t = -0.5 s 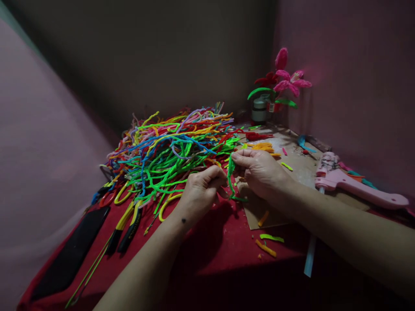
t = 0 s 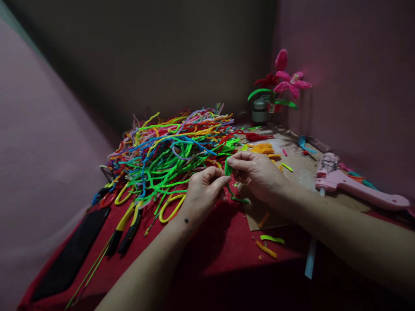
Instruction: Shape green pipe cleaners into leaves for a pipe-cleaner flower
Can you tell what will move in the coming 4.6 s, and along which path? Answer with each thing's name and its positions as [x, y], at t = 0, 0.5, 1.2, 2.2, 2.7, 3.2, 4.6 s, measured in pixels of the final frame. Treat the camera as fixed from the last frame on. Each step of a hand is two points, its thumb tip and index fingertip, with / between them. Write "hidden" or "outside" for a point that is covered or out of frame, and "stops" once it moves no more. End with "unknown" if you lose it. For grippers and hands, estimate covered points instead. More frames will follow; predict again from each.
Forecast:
green pipe-cleaner leaf: [228, 171] [229, 176] [226, 175] [225, 167] [225, 168] [221, 166] [227, 170]
left hand: [232, 177]/[229, 182] [231, 182]/[223, 191] [230, 182]/[220, 192] [218, 170]/[218, 179] [224, 175]/[222, 180] [222, 172]/[223, 177] [224, 180]/[228, 180]
right hand: [227, 160]/[231, 164] [226, 160]/[235, 166] [227, 158]/[236, 169] [222, 167]/[233, 170] [223, 169]/[231, 171] [223, 171]/[229, 176] [231, 177]/[234, 177]

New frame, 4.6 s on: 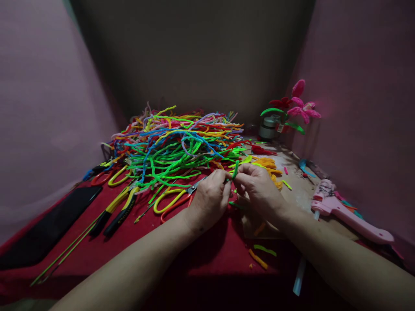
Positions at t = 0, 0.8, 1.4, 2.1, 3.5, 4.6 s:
green pipe-cleaner leaf: [234, 174] [234, 171] [231, 167] [226, 170] [227, 176] [237, 162]
left hand: [229, 182]/[233, 183] [233, 179]/[233, 178] [229, 174]/[227, 174] [230, 174]/[228, 176] [225, 163]/[225, 167] [238, 172]/[234, 179]
right hand: [237, 181]/[240, 181] [235, 180]/[240, 180] [229, 173]/[233, 177] [228, 182]/[231, 185] [227, 182]/[237, 189] [234, 169]/[242, 174]

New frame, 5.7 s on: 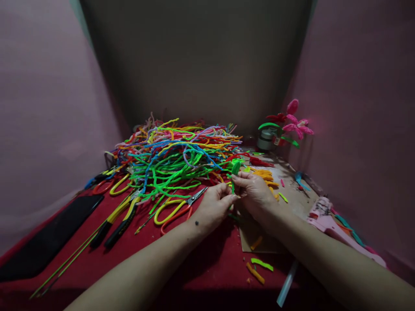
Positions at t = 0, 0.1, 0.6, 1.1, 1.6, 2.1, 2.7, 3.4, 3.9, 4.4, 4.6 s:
green pipe-cleaner leaf: [235, 171] [235, 173] [229, 178] [222, 178] [213, 175] [226, 183] [228, 184] [231, 183] [224, 188] stops
left hand: [242, 196]/[232, 200] [243, 199]/[234, 202] [228, 181]/[225, 178] [227, 182]/[221, 188] [219, 175]/[211, 181] [230, 188]/[222, 197] [230, 185]/[226, 187] [222, 176]/[221, 180] [225, 180]/[222, 183] [229, 187]/[225, 190] [228, 186]/[224, 191]
right hand: [229, 178]/[237, 180] [231, 177]/[238, 179] [227, 181]/[231, 188] [224, 192]/[226, 196] [219, 206]/[226, 209] [226, 185]/[226, 186] [225, 186]/[235, 193] [227, 187]/[237, 193] [222, 196]/[229, 203] [224, 201]/[232, 204] [223, 199]/[232, 205]

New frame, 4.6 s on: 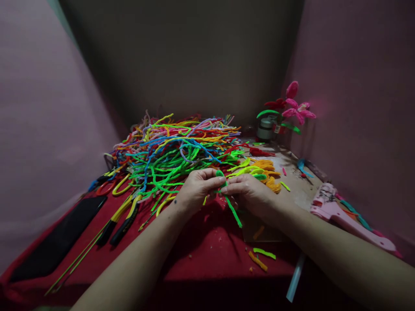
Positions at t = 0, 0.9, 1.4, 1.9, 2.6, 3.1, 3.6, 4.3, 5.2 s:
green pipe-cleaner leaf: [222, 181] [223, 185] [222, 187] [226, 176] [228, 175] [229, 177] [231, 173] stops
left hand: [226, 178]/[221, 183] [225, 174]/[221, 183] [223, 174]/[220, 185] [230, 182]/[225, 186] [226, 180]/[223, 182] [223, 182]/[223, 185] [230, 189]/[230, 193] [228, 183]/[227, 189] [230, 186]/[228, 188]
right hand: [221, 192]/[230, 197] [219, 189]/[230, 198] [220, 192]/[232, 199] [226, 180]/[231, 187] [227, 181]/[233, 182] [228, 183]/[236, 187] [228, 178]/[236, 183] [227, 177]/[231, 183] [227, 176]/[238, 181]

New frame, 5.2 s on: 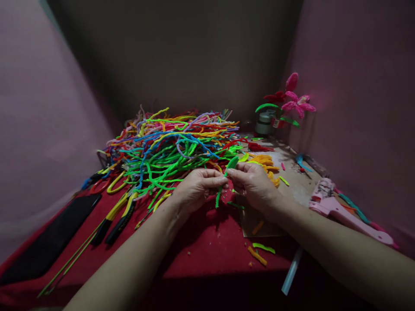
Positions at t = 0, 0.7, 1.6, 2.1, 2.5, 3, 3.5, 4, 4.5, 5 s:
green pipe-cleaner leaf: [230, 168] [230, 167] [229, 168] [231, 167] [229, 167] [228, 170] [232, 167] [230, 169] [227, 176] [226, 173]
right hand: [226, 171]/[237, 176] [227, 170]/[239, 176] [226, 174]/[231, 177] [227, 172]/[237, 180] [226, 171]/[232, 177] [226, 175]/[237, 180] [227, 171]/[235, 174] [226, 172]/[236, 176] [229, 165]/[228, 170] [228, 169]/[222, 169]

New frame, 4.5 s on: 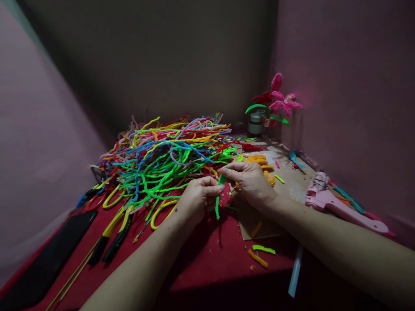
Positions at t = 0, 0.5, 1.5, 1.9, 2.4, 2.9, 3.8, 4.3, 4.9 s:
green pipe-cleaner leaf: [222, 180] [221, 177] [248, 169] [248, 169] [248, 169] [248, 169] [248, 169] hidden hidden
long green pipe cleaner: hidden hidden hidden hidden hidden hidden [84, 131] [221, 156] [215, 179]
left hand: [228, 187]/[218, 192] [224, 182]/[219, 189] [235, 172]/[234, 174] [234, 168]/[234, 169] [182, 164]/[182, 164] [157, 198]/[161, 202] [59, 115]/[57, 115] [206, 156]/[205, 157] [187, 157]/[195, 154]
right hand: [222, 170]/[221, 175] [222, 174]/[216, 174] [208, 251]/[221, 244] [209, 245]/[219, 239] [226, 188]/[256, 199] [223, 192]/[242, 205] [220, 191]/[223, 200] [235, 151]/[228, 158] [236, 152]/[233, 156]

